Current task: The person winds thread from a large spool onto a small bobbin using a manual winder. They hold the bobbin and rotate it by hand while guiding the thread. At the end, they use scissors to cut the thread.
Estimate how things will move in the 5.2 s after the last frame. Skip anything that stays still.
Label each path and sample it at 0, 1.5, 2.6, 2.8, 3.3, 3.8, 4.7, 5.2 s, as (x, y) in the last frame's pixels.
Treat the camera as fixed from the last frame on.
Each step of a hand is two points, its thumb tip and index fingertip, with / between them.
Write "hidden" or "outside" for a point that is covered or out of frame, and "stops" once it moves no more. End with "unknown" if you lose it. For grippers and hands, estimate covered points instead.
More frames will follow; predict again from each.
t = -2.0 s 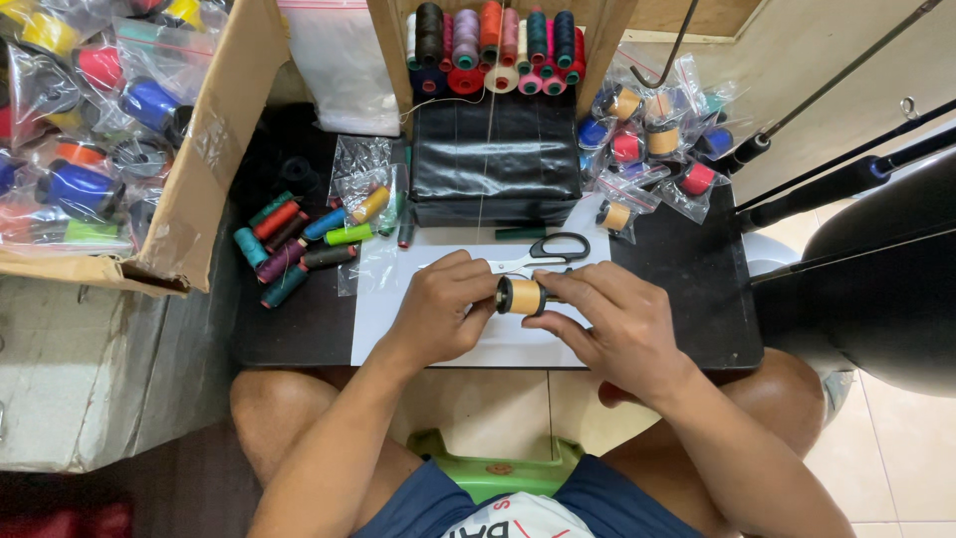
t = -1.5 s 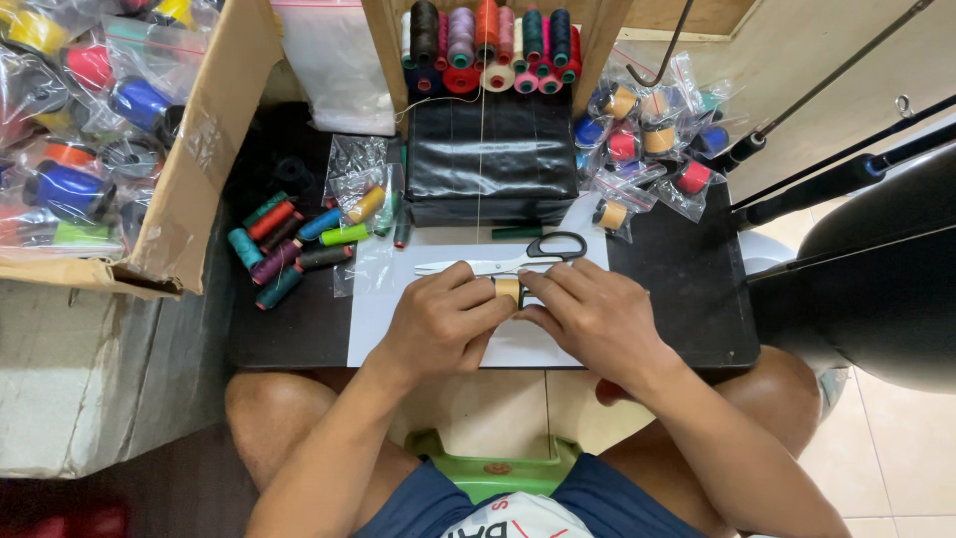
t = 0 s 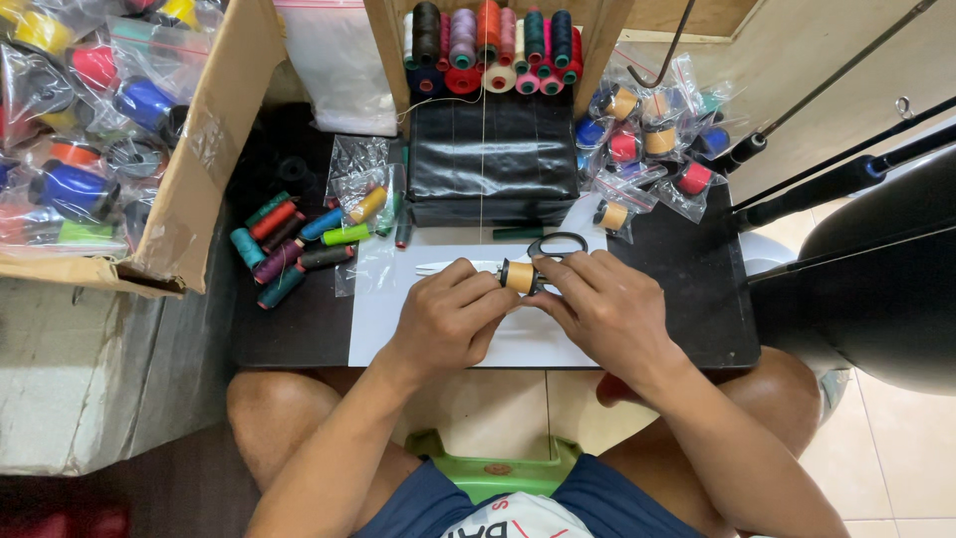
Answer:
black bobbin of tan thread on a metal winder rod: (518, 276) (508, 293) (528, 273) (510, 291) (498, 323) (526, 272) (499, 324) (519, 272)
left hand: (508, 295)/(518, 307) (504, 306)/(503, 312) (507, 309)/(507, 322) (497, 298)/(509, 312) (487, 274)/(493, 289) (506, 298)/(507, 313) (494, 280)/(499, 290) (501, 298)/(510, 308)
right hand: (531, 291)/(538, 263) (521, 306)/(526, 278) (536, 291)/(547, 256) (520, 305)/(525, 277) (510, 332)/(513, 300) (534, 289)/(540, 253) (513, 336)/(513, 304) (530, 287)/(538, 258)

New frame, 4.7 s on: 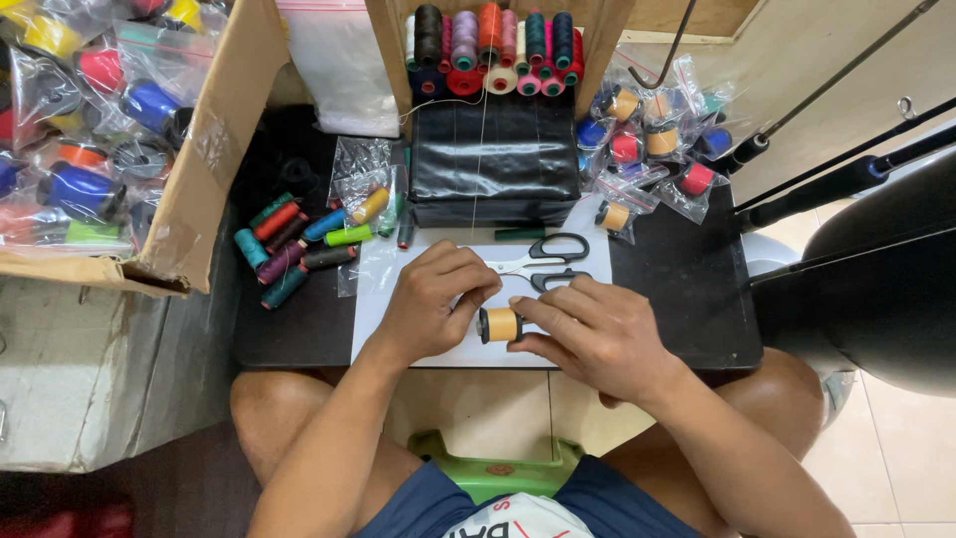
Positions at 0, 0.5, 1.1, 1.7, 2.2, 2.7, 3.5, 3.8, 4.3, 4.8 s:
black bobbin of tan thread on a metal winder rod: (500, 324) (521, 273) (494, 331) (527, 269) (503, 307) (494, 332) (515, 285) (508, 299) (502, 312) (495, 330)
left hand: (495, 281)/(501, 290) (503, 298)/(512, 309) (491, 276)/(495, 288) (505, 296)/(509, 308) (493, 293)/(503, 304) (489, 276)/(493, 286) (503, 299)/(509, 308) (499, 297)/(503, 308) (497, 295)/(500, 303) (492, 276)/(493, 287)
right hand: (514, 336)/(515, 305) (532, 287)/(540, 259) (509, 337)/(507, 311) (539, 287)/(547, 254) (516, 316)/(520, 290) (510, 336)/(504, 311) (525, 299)/(532, 269) (518, 310)/(523, 280) (515, 325)/(521, 295) (507, 341)/(509, 311)

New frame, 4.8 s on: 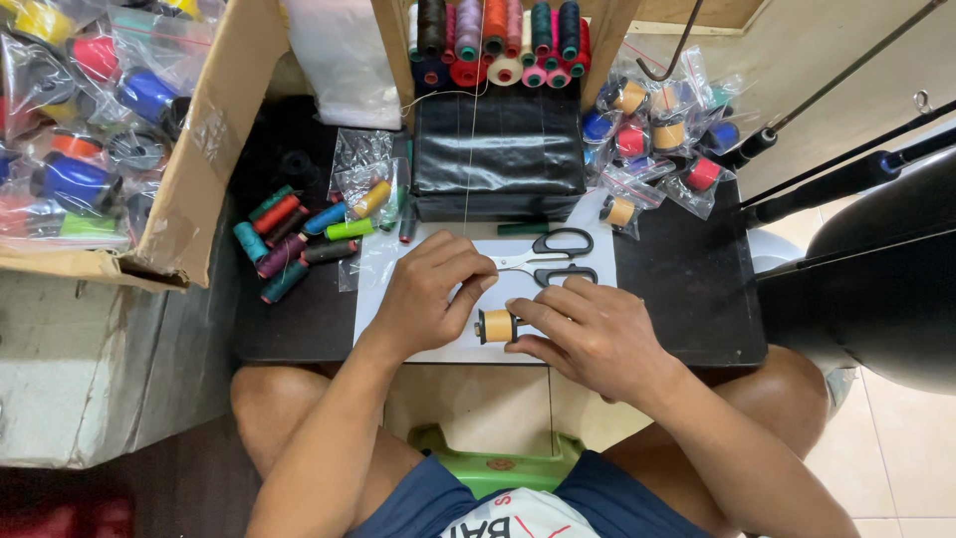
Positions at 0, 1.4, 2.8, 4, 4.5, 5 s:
black bobbin of tan thread on a metal winder rod: (497, 326) (503, 305) (509, 296) (508, 326) (538, 259) (507, 320)
left hand: (495, 271)/(496, 282) (491, 284)/(501, 299) (505, 279)/(511, 288) (503, 283)/(510, 289) (514, 298)/(514, 304) (498, 279)/(502, 287)
right hand: (509, 337)/(511, 306) (516, 317)/(521, 289) (521, 305)/(523, 283) (521, 340)/(519, 310) (548, 281)/(557, 246) (521, 331)/(519, 305)

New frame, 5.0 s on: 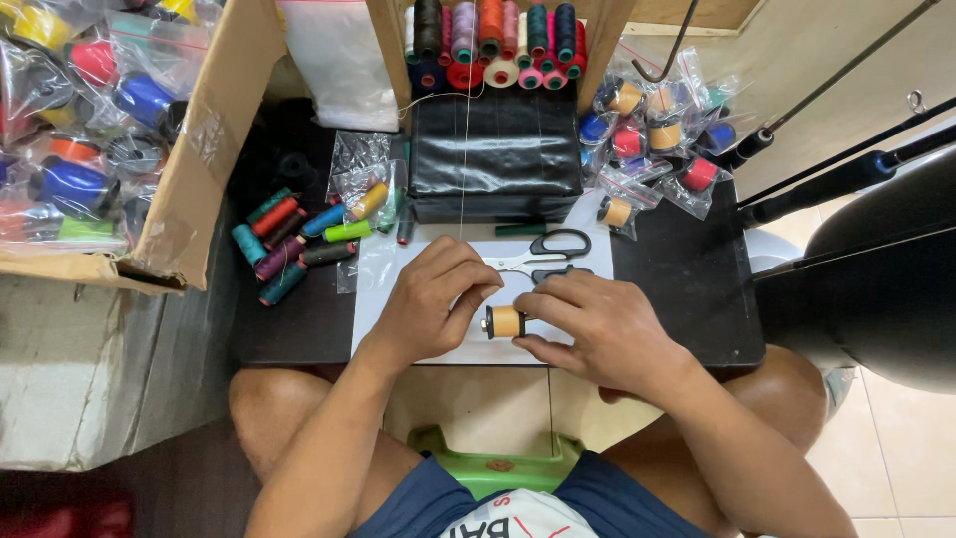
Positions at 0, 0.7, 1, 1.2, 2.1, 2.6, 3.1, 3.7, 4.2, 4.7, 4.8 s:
black bobbin of tan thread on a metal winder rod: (505, 321) (535, 264) (505, 310) (501, 327) (520, 287) (503, 322) (514, 307) (513, 288) (506, 319) (530, 275) (521, 282)
left hand: (495, 280)/(499, 288) (507, 299)/(508, 310) (492, 281)/(498, 296) (490, 276)/(494, 290) (498, 291)/(501, 307) (488, 279)/(491, 290) (497, 280)/(501, 288) (495, 297)/(501, 307) (489, 268)/(493, 278) (505, 301)/(504, 311) (501, 301)/(503, 311)
right hand: (519, 332)/(517, 306) (542, 284)/(550, 254) (520, 321)/(520, 298) (515, 339)/(513, 315) (532, 300)/(535, 282) (520, 333)/(519, 309) (531, 320)/(525, 290) (538, 299)/(529, 282) (523, 328)/(515, 303) (539, 291)/(544, 261) (533, 298)/(536, 273)

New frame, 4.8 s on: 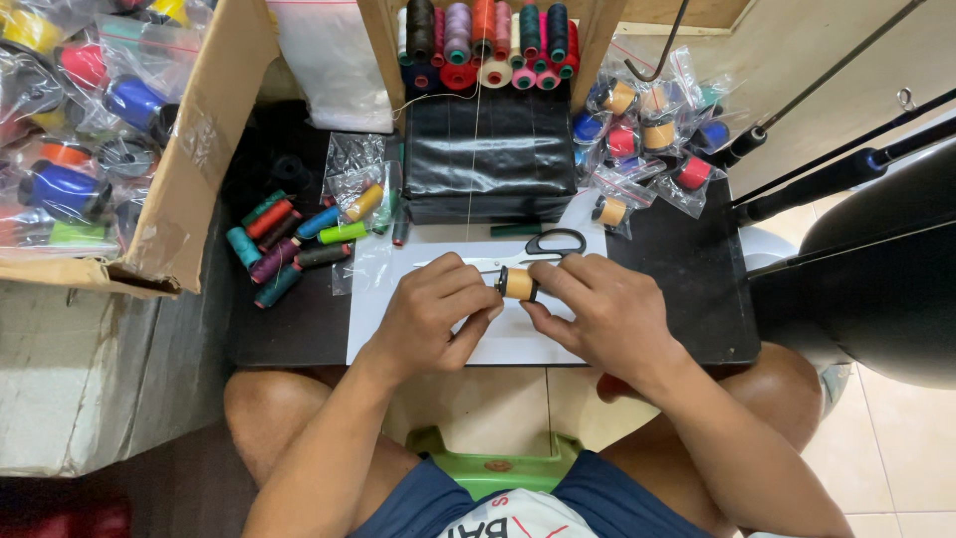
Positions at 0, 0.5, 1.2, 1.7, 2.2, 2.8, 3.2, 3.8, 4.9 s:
black bobbin of tan thread on a metal winder rod: (518, 282) (499, 324) (521, 284) (498, 326) (530, 284) (505, 312) (505, 328) (508, 299) (517, 284)
left hand: (498, 301)/(500, 311) (483, 272)/(487, 283) (505, 309)/(509, 314) (484, 281)/(488, 294) (500, 291)/(508, 294) (491, 289)/(500, 299) (494, 280)/(498, 288) (497, 296)/(503, 304) (505, 301)/(511, 309)
right hand: (531, 298)/(533, 273) (513, 334)/(509, 311) (530, 301)/(535, 278) (516, 334)/(511, 316) (537, 303)/(538, 267) (517, 324)/(515, 304) (517, 343)/(514, 319) (522, 313)/(522, 292) (530, 296)/(533, 278)

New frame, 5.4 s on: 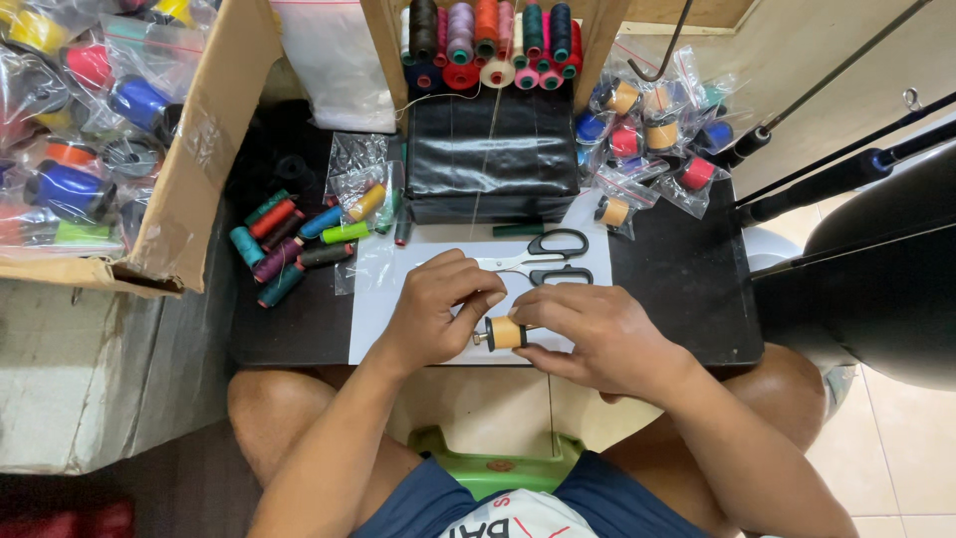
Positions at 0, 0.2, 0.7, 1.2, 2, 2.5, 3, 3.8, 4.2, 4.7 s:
black bobbin of tan thread on a metal winder rod: (505, 332) (519, 306) (517, 281) (509, 327) (501, 319) (514, 309) (509, 306) (527, 276) (514, 288) (499, 329)
left hand: (500, 287)/(506, 299) (509, 293)/(513, 298) (506, 295)/(514, 305) (504, 287)/(507, 300) (499, 295)/(503, 307) (500, 285)/(506, 294) (505, 299)/(512, 309) (513, 300)/(517, 302) (515, 322)/(517, 318) (497, 315)/(487, 311)
right hand: (516, 345)/(516, 323) (523, 327)/(530, 291) (530, 295)/(531, 276) (519, 343)/(517, 311) (516, 329)/(515, 312) (522, 331)/(524, 293) (521, 316)/(524, 298) (537, 298)/(548, 264) (533, 302)/(539, 284) (516, 341)/(523, 314)

